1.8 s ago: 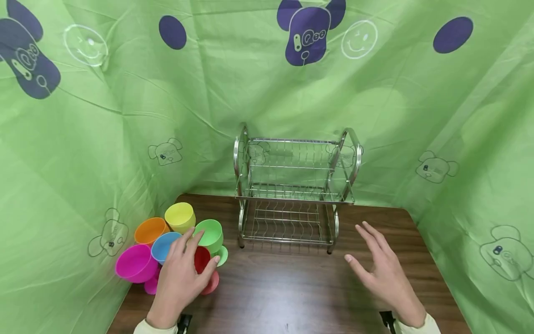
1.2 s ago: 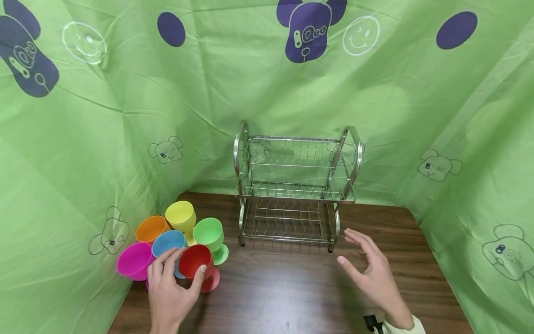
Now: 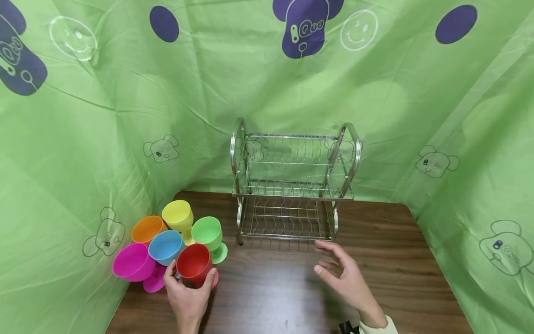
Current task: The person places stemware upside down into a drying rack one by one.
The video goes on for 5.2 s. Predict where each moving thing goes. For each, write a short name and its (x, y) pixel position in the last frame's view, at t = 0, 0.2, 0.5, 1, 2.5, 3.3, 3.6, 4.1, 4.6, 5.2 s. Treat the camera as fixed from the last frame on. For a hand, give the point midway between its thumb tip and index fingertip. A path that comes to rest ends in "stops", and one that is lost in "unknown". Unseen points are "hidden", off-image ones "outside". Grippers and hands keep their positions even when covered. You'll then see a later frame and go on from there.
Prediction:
red plastic goblet: (195, 267) (195, 266) (199, 266) (219, 267) (275, 272) (282, 272) (283, 269) (282, 260) (274, 256) (277, 255)
left hand: (191, 267) (193, 269) (195, 271) (214, 271) (275, 277) (285, 276) (285, 274) (276, 268) (264, 262) (272, 258)
right hand: (317, 257) (316, 255) (314, 257) (306, 262) (298, 269) (298, 273) (300, 270) (302, 266) stops

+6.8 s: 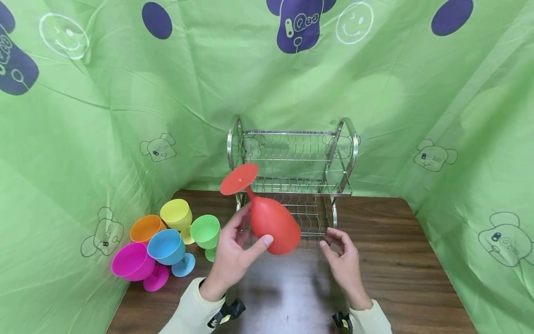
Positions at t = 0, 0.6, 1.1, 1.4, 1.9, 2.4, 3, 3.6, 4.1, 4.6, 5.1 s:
red plastic goblet: (269, 217) (281, 172) (304, 154) (312, 156) (318, 159) (321, 163) stops
left hand: (262, 218) (277, 171) (302, 152) (311, 154) (317, 158) (321, 163) (320, 161) (287, 178) (201, 231) (189, 253) (195, 247)
right hand: (325, 237) (335, 224) stops

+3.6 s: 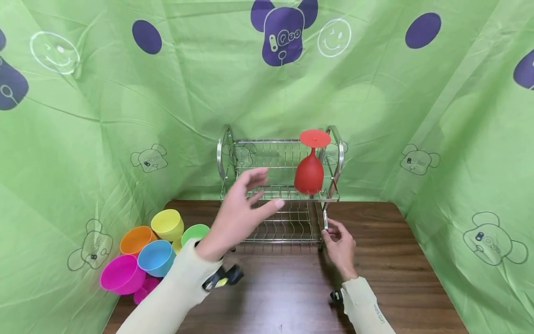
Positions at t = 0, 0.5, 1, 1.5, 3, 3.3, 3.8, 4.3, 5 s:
green plastic goblet: (195, 236) (195, 236) (195, 236) (195, 236) (194, 243) (198, 243) (203, 242) (217, 246) (244, 253)
left hand: (273, 184) (191, 238) (180, 261) (187, 255) (200, 249) (203, 250) (209, 252) (227, 254) (255, 258)
right hand: (325, 227) (325, 228) (325, 227) (325, 227) (325, 227) (325, 227) (324, 229) (315, 234) (292, 251)

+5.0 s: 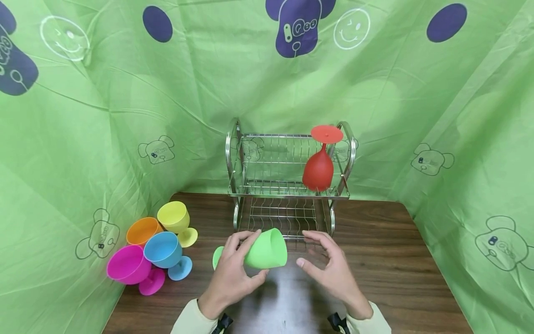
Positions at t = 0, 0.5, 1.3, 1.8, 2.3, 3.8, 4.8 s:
green plastic goblet: (263, 252) (272, 259) (272, 262) (274, 252) (269, 246) (266, 246) (267, 182)
left hand: (262, 254) (275, 263) (275, 265) (267, 256) (250, 255) (256, 246) (259, 178)
right hand: (300, 248) (288, 259) (286, 261) (293, 252) (294, 247) (291, 246) (324, 227)

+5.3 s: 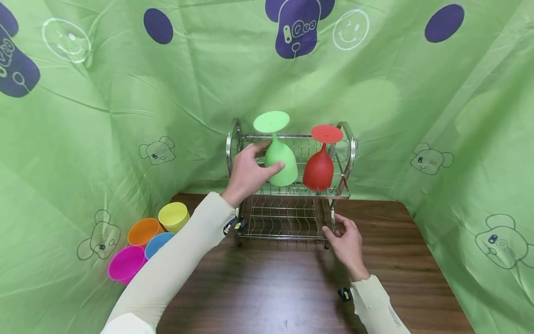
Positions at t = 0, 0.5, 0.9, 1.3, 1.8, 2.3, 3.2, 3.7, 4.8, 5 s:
green plastic goblet: (279, 158) (288, 162) stops
left hand: (276, 151) (287, 156) (291, 159) (290, 158) (268, 152) (215, 187) (146, 253) (142, 265) (125, 274) (126, 274)

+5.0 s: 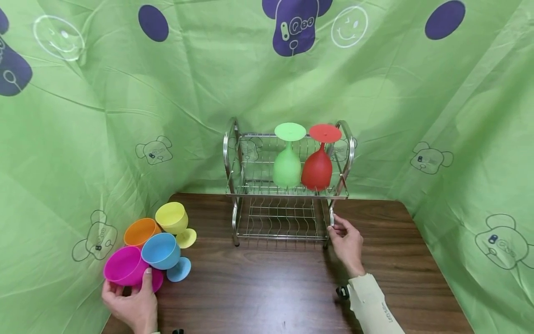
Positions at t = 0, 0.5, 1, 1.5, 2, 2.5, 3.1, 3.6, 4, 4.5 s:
magenta plastic goblet: (129, 269) (125, 273) (119, 269) (174, 258) (233, 254) (267, 268) (269, 268) (267, 258) (262, 250) (261, 250)
left hand: (122, 276) (119, 280) (114, 276) (167, 263) (229, 257) (268, 270) (272, 270) (257, 259) (241, 263) (247, 251)
right hand: (331, 223) (331, 223) (331, 223) (316, 231) (295, 251) (282, 270) (282, 270) (284, 262) (286, 254) (286, 252)

